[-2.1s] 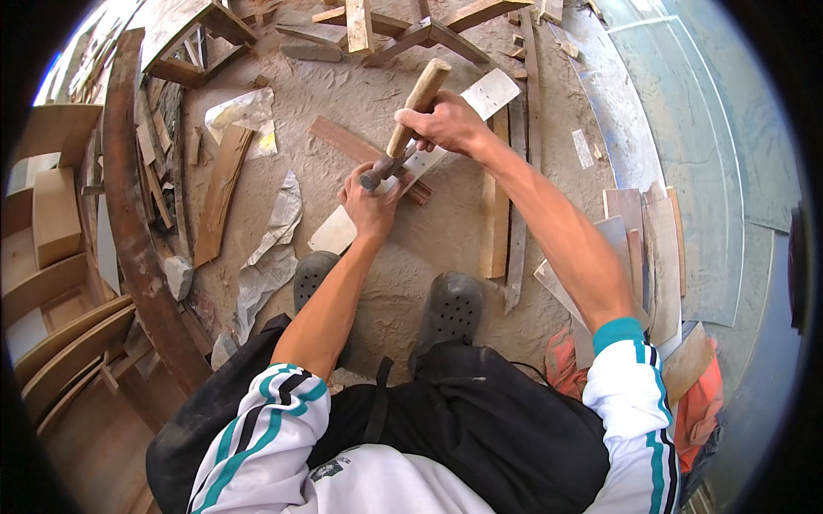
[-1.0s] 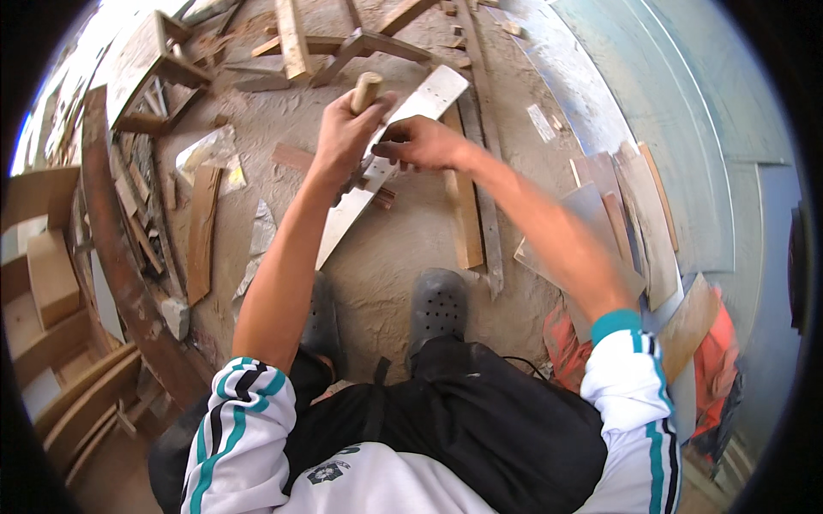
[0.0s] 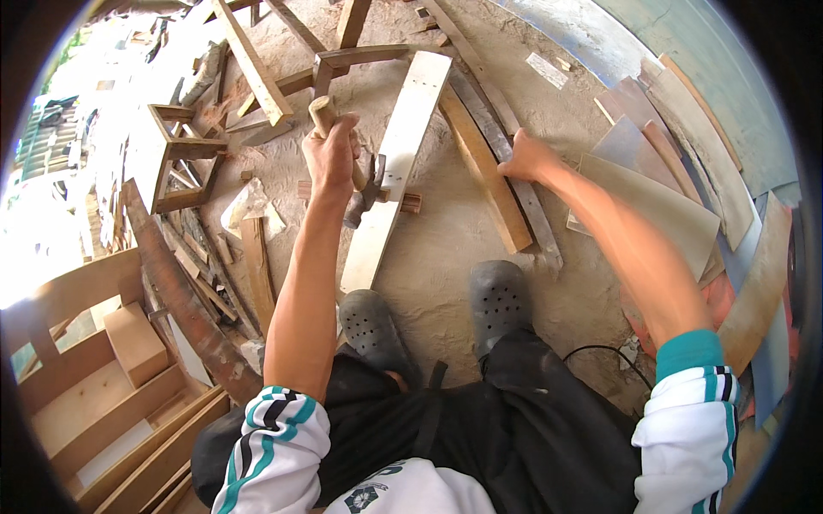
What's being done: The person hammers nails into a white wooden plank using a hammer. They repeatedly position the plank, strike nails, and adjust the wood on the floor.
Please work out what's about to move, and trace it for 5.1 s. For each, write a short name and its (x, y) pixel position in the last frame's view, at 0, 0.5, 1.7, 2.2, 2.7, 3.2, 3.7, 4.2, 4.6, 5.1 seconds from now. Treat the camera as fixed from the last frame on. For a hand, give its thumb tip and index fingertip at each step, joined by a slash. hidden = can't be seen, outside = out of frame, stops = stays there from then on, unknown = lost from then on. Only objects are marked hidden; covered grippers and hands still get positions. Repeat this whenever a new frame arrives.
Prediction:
claw hammer with wooden handle: (345, 161) (346, 159) (373, 149) (364, 150) (355, 151) (358, 165) (358, 166) (352, 174) (345, 178) (336, 180)
long grey wooden stick: (504, 154) (537, 156) outside (474, 10) (437, 64) (472, 97) (490, 112) (434, 178) (429, 174) (467, 103)
left hand: (352, 116)/(350, 130) (354, 122)/(350, 135) (385, 128)/(379, 143) (375, 131)/(373, 143) (373, 138)/(368, 153) (377, 153)/(370, 169) (381, 157)/(373, 173) (377, 164)/(366, 184) (370, 167)/(361, 188) (357, 168)/(348, 188)
right hand: (506, 167)/(523, 146) (540, 173)/(552, 164) outside outside (388, 54)/(405, 44) (465, 129)/(476, 118) (472, 150)/(481, 146) (459, 190)/(465, 176) (452, 201)/(453, 188) (453, 149)/(462, 148)

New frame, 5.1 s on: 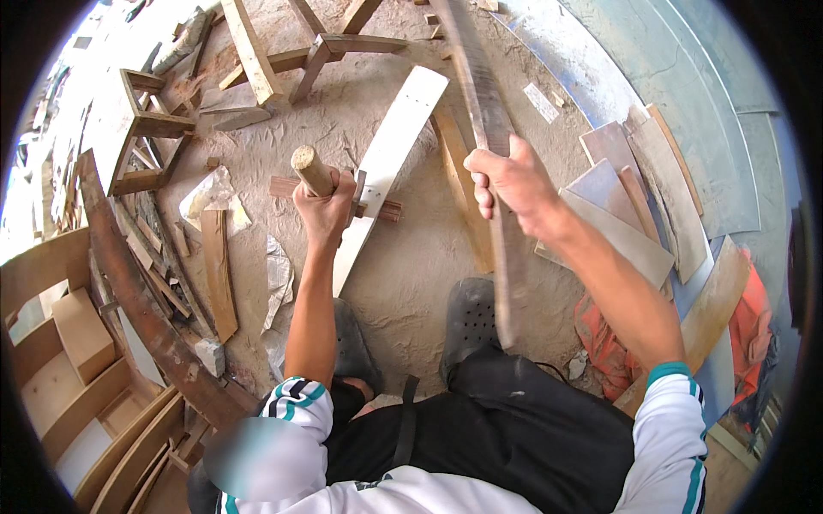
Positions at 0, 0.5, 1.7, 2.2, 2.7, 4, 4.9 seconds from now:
claw hammer with wooden handle: (324, 184) (311, 192) (284, 221) (311, 198) (345, 175) (312, 186) (332, 168)
long grey wooden stick: (491, 141) (409, 209) (487, 149) (506, 166) stops
left hand: (347, 174)/(336, 194) (334, 177)/(328, 196) (259, 202)/(268, 223) (269, 177)/(278, 204) (311, 135)/(314, 164) (284, 161)/(290, 184) (348, 151)/(347, 174)
right hand: (460, 178)/(465, 175) (425, 233)/(416, 209) (486, 182)/(501, 169) (488, 181)/(507, 146) (438, 153)/(430, 146) (447, 19)/(449, 24) (405, 210)/(413, 202)

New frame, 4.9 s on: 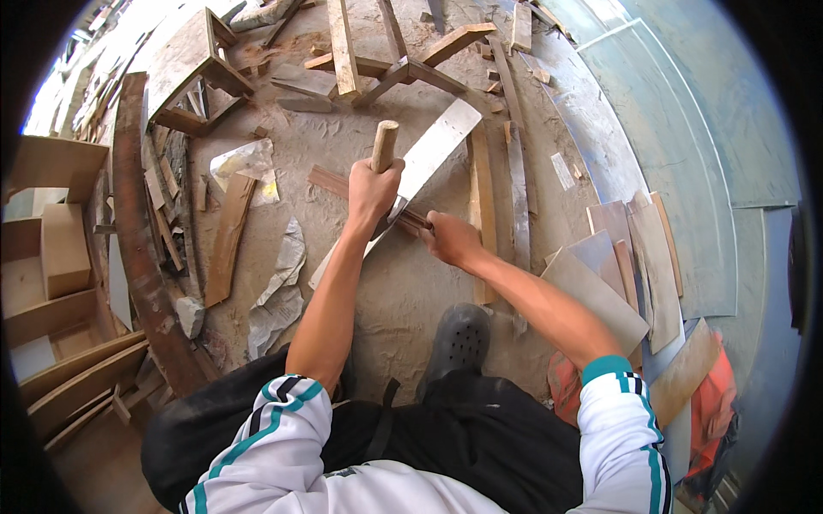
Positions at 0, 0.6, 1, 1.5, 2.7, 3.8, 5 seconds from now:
claw hammer with wooden handle: (379, 173) (382, 155) (354, 158) (364, 167) (401, 162) (392, 175) (401, 172)
left hand: (398, 163)/(390, 183) (405, 135)/(392, 162) (377, 132)/(366, 160) (389, 142)/(377, 170) (426, 146)/(409, 167) (423, 164)/(406, 185) (429, 167)/(411, 182)
right hand: (424, 232)/(432, 228) (396, 224)/(407, 215) (385, 223)/(398, 213) (384, 231)/(399, 220) (409, 263)/(418, 248) (407, 244)/(419, 234) (458, 222)/(475, 205)

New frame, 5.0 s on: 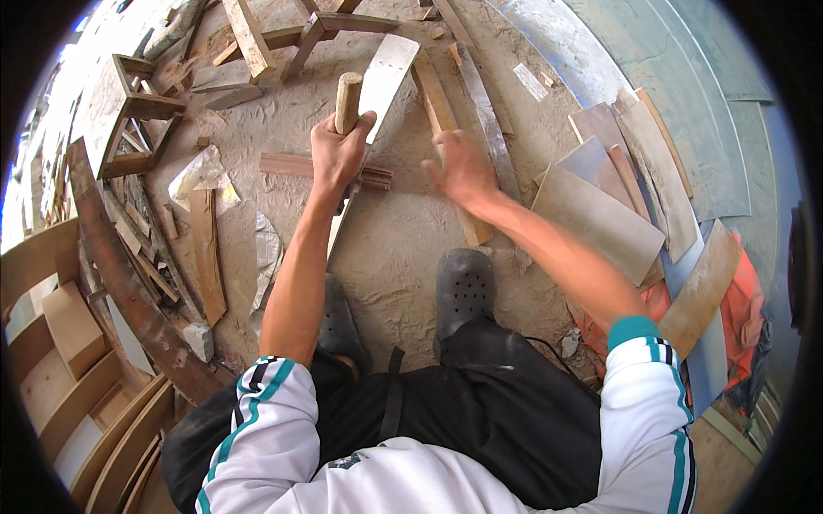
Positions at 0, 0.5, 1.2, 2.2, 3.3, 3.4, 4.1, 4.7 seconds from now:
claw hammer with wooden handle: (345, 131) (344, 138) (341, 139) (350, 143) (337, 148) (335, 150) (348, 147) (394, 109)
white wooden plank: (364, 135) (367, 135) (360, 136) (365, 135) (358, 136) (359, 135) (361, 137) (340, 149)
long grey wooden stick: (494, 139) (494, 139) (491, 144) (485, 123) (443, 137) (470, 127) (496, 104) (470, 13)
left hand: (373, 116)/(359, 138) (368, 124)/(356, 145) (372, 134)/(354, 158) (373, 150)/(362, 162) (360, 153)/(348, 167) (362, 152)/(351, 166) (388, 104)/(379, 117) (410, 110)/(406, 119)
right hand: (427, 165)/(441, 141) (464, 179)/(486, 150) (496, 192)/(516, 162) (482, 172)/(484, 145) (486, 200)/(477, 156) (495, 186)/(492, 141) (501, 149)/(511, 117) (508, 87)/(542, 52)

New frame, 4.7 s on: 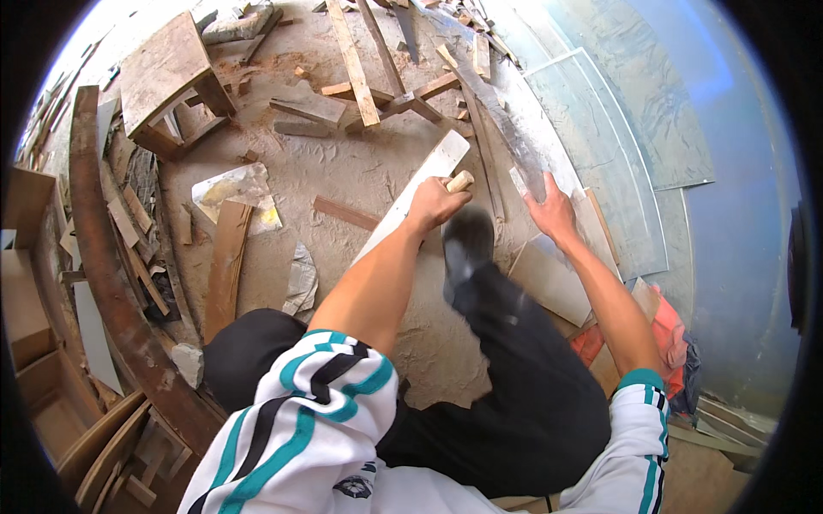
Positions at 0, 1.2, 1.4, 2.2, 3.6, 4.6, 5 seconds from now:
claw hammer with wooden handle: (450, 191) (437, 221) (436, 223) (431, 233) (415, 260) (351, 253) (339, 239)
long grey wooden stick: (514, 139) (518, 173) (475, 187) (445, 197) (414, 238) (507, 239) (490, 232)
left hand: (466, 196)/(454, 200) (459, 223)/(449, 223) (455, 227)/(448, 222) (452, 233)/(445, 227) (433, 272)/(426, 260) (365, 239)/(354, 249) (347, 220)/(336, 238)
right hand: (525, 194)/(546, 173) (509, 221)/(522, 214) (504, 235)/(511, 223) (488, 248)/(489, 233) (483, 252)/(485, 236) (509, 272)/(526, 260) (436, 291)/(433, 291)

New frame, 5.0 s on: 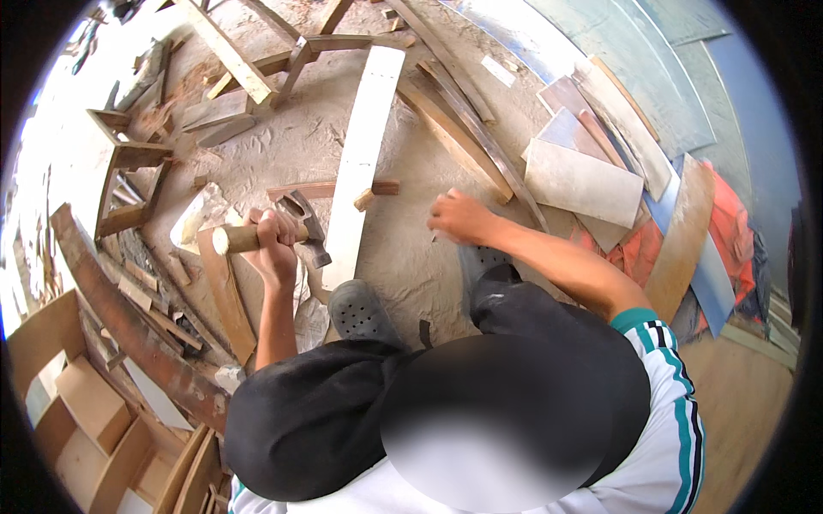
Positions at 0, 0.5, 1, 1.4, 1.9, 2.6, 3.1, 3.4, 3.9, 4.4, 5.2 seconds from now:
claw hammer with wooden handle: (273, 235) (250, 145) (283, 156) (286, 195) (319, 171) (361, 82) (384, 105) (398, 124) (420, 147) (352, 154) (348, 134)
small wooden block: (364, 200) (364, 200) (364, 200) (364, 200) (364, 200) (364, 200) (346, 190) (351, 172) (353, 193) (355, 189) (359, 183)
left hand: (270, 212)/(269, 235) (273, 96)/(266, 125) (299, 117)/(296, 142) (276, 166)/(286, 190) (274, 138)/(307, 155) (374, 215)/(331, 198) (358, 191)/(340, 188) (364, 173)/(344, 169) (354, 205)/(346, 178) (328, 195)/(325, 197) (338, 190)/(329, 193)
right hand: (440, 227)/(437, 228) (423, 226)/(420, 221) (415, 26)/(415, 31) outside (371, 170)/(345, 152) (350, 106)/(365, 110) (359, 110)/(375, 124) (378, 132)/(389, 147) (401, 150)/(404, 158) (328, 137)/(336, 145) (315, 70)/(352, 82)

